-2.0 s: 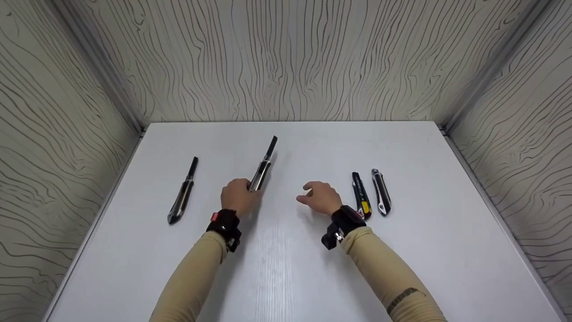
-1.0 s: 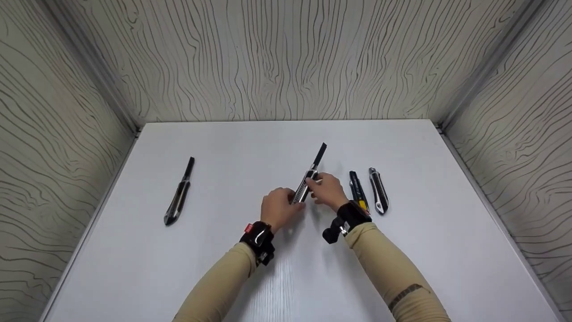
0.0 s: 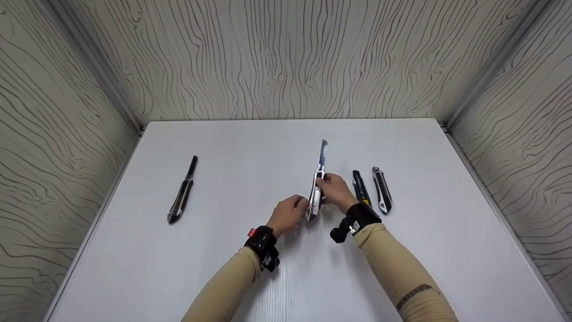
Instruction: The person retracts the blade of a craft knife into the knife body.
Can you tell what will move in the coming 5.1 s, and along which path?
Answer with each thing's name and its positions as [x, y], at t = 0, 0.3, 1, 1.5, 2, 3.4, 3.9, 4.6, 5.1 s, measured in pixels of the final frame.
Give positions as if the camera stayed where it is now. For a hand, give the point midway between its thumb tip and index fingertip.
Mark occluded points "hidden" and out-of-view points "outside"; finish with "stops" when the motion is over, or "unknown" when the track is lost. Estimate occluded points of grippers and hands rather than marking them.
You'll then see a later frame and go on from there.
left hand: [315, 210] [320, 216] [325, 219] stops

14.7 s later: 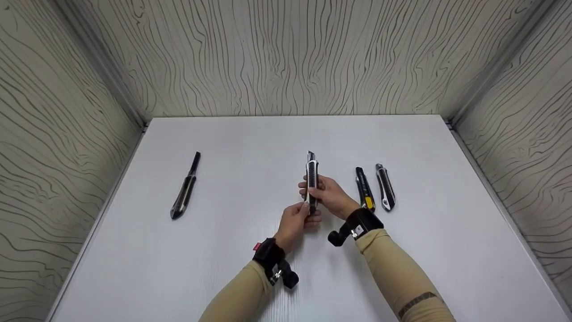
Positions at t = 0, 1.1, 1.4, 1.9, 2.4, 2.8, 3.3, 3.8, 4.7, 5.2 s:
silver and black craft knife: [313, 183] [313, 178] [313, 177] [312, 179] [311, 180] [311, 180] [311, 180] [311, 180] [339, 187] [348, 190]
left hand: [319, 213] [320, 211] [318, 212] [319, 213] [318, 212] [318, 211] [317, 213] [318, 214] [340, 220] [345, 222]
right hand: [312, 192] [313, 188] [312, 188] [312, 191] [312, 190] [312, 191] [311, 193] [312, 195] [336, 201] [346, 202]

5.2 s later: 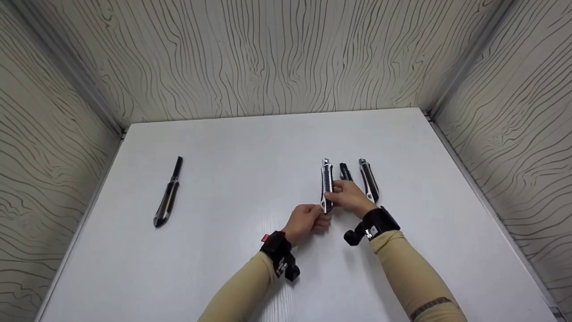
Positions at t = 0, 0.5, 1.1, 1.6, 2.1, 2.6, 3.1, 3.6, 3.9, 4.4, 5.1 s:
silver and black craft knife: [167, 200] [167, 200] [167, 200] [167, 200] [167, 200] [167, 200] [169, 195] [170, 194] [173, 195] [177, 185] [226, 177]
left hand: [332, 218] [316, 213] [311, 212] [306, 209] [278, 205] [225, 208] [171, 213] [175, 220] [179, 219] [186, 209] [233, 200]
right hand: [332, 198] [332, 200] [335, 202] [339, 200] [321, 196] [280, 211] [262, 217] [263, 218] [266, 217] [270, 214] [285, 205]

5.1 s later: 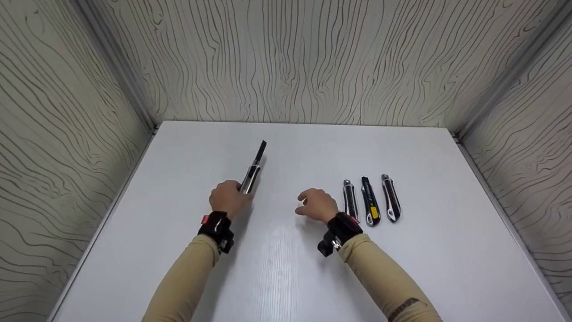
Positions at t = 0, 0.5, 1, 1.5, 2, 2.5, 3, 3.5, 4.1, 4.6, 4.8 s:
silver and black craft knife: [250, 179] [292, 186] [307, 192] [310, 196] [312, 197] [316, 202] stops
left hand: [254, 203] [295, 209] [310, 215] [314, 220] [317, 220] [314, 222] [320, 230] stops
right hand: [304, 213] [319, 202] [319, 195] [319, 195] [320, 195] [324, 194] [323, 194] stops

